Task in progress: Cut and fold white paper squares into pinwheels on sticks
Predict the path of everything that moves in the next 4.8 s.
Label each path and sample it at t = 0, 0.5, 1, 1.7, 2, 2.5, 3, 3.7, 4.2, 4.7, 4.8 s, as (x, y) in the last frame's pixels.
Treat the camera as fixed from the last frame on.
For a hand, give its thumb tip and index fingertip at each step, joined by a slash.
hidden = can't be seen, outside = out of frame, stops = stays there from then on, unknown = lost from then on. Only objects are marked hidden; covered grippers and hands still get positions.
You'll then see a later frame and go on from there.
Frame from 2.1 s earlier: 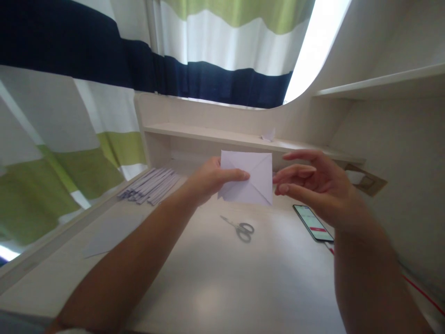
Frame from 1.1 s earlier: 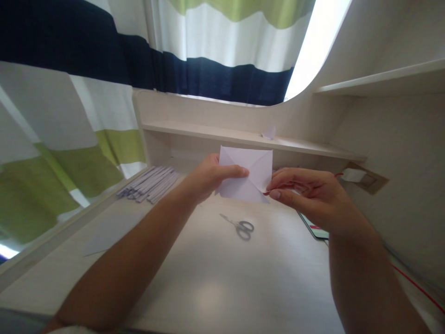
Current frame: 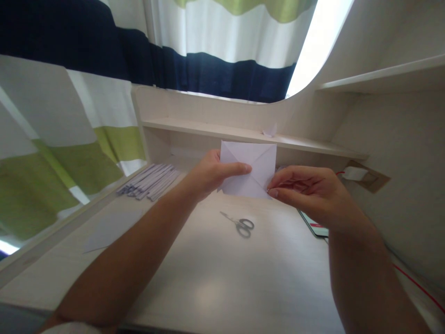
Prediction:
white paper square with diagonal cuts: (249, 169) (249, 168) (249, 168) (249, 168) (250, 168) (254, 180) (257, 190) (254, 166) (244, 160) stops
left hand: (254, 169)/(252, 163) (256, 168)/(251, 163) (256, 167)/(251, 163) (258, 168)/(252, 161) (257, 169)/(252, 163) (258, 183)/(256, 179) (254, 197)/(255, 193) (253, 169)/(251, 167) (249, 160)/(246, 159) stops
right hand: (269, 193)/(269, 190) (269, 191)/(270, 186) (269, 190)/(271, 186) (270, 188)/(277, 185) (267, 192)/(279, 182) (274, 180)/(283, 169) (267, 186)/(271, 188) (264, 173)/(268, 176) (269, 178)/(275, 161) (264, 184)/(264, 184) (264, 184)/(264, 184)

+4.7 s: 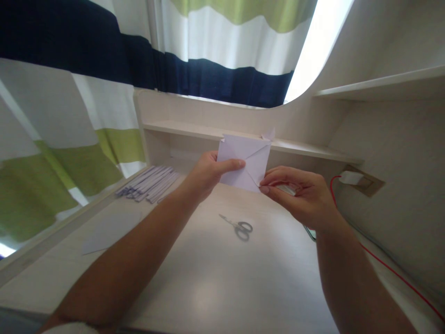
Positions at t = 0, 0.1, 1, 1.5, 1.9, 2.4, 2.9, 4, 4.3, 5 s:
right hand: (262, 187)/(262, 188) (263, 187)/(262, 187) (262, 185)/(265, 181) (263, 188)/(264, 183) (263, 185)/(266, 183) (261, 185)/(276, 176) (259, 186)/(273, 178) (258, 188)/(273, 181) (257, 191)/(272, 184) (258, 193)/(271, 185)

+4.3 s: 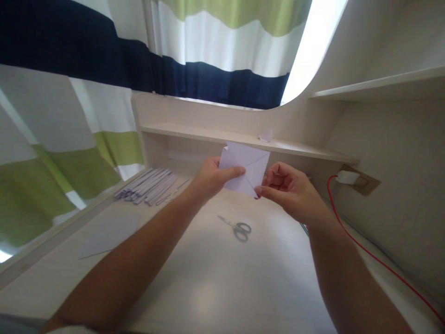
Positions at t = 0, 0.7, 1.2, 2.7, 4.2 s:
white paper square with diagonal cuts: (244, 170) (245, 169) (247, 186) (245, 202) (246, 199)
left hand: (248, 170)/(245, 169) (248, 170)/(244, 169) (248, 189)/(249, 186) (247, 200)/(245, 201) (248, 198)/(245, 199)
right hand: (254, 192)/(269, 185) (255, 194)/(268, 186) (275, 177)/(279, 172) (272, 214)/(270, 209) (270, 206)/(266, 205)

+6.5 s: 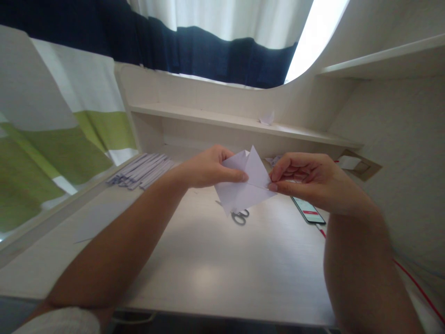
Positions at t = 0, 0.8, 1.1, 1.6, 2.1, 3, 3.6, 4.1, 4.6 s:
white paper square with diagonal cuts: (246, 182) (246, 182) (245, 182) (245, 180) (246, 180) (245, 180) (243, 173) (224, 189) (222, 195)
left hand: (246, 180)/(244, 181) (246, 180)/(243, 181) (247, 180)/(243, 181) (246, 178)/(243, 179) (246, 178)/(244, 180) (246, 177)/(243, 179) (245, 171)/(243, 172) (225, 186)/(220, 191) (220, 195)/(215, 197)
right hand: (269, 190)/(276, 186) (269, 189)/(276, 186) (268, 188)/(275, 185) (267, 188)/(273, 182) (267, 187)/(274, 182) (266, 181)/(273, 176) (264, 171)/(267, 159) (229, 211)/(233, 216) (236, 202)/(240, 205)

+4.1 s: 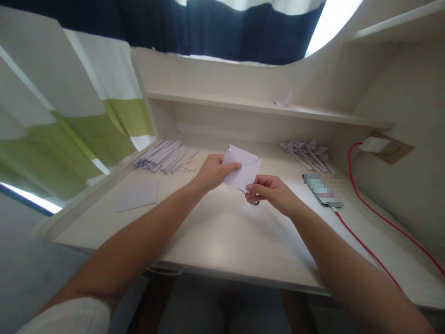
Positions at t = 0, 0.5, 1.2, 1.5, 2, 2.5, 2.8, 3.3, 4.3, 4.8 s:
white paper square with diagonal cuts: (241, 168) (239, 174) (236, 190) (233, 178) (234, 176) (235, 173) (234, 172) (236, 176) (240, 147) (253, 130)
left hand: (242, 165)/(236, 170) (236, 174)/(231, 177) (239, 186)/(235, 187) (236, 174)/(230, 178) (238, 171)/(231, 176) (239, 177)/(234, 174) (239, 176)/(234, 175) (241, 180)/(235, 178) (245, 149)/(239, 146) (257, 130)/(254, 128)
right hand: (246, 187)/(249, 192) (252, 180)/(256, 183) (248, 183)/(252, 187) (244, 195)/(244, 196) (244, 191)/(249, 196) (249, 184)/(249, 193) (247, 192)/(248, 192) (250, 189)/(251, 193) (254, 198)/(256, 197) (259, 204)/(263, 202)

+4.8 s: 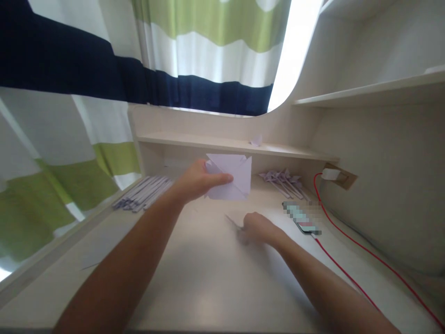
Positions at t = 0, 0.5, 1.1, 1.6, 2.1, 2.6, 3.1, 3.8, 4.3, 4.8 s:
white paper square with diagonal cuts: (229, 176) (197, 156) (201, 154) (204, 156) (204, 156) (204, 156) (203, 155) (204, 145) (239, 168) (241, 180)
black-handled scissors: (240, 230) (233, 189) (257, 196) (253, 199) (253, 199) (253, 198) (254, 199) (256, 185) (278, 164) (274, 166)
left hand: (232, 177)/(231, 174) (203, 156)/(203, 146) (205, 154)/(206, 144) (208, 155)/(209, 145) (209, 156)/(209, 145) (209, 155)/(208, 145) (209, 155)/(208, 145) (211, 144)/(206, 138) (244, 169)/(241, 168) (237, 178)/(237, 180)
right hand: (244, 240)/(247, 238) (226, 201)/(230, 198) (250, 216)/(257, 211) (244, 219)/(251, 213) (243, 218)/(254, 216) (244, 218)/(257, 216) (245, 218)/(265, 215) (245, 204)/(254, 204) (254, 176)/(259, 182) (258, 183)/(265, 188)

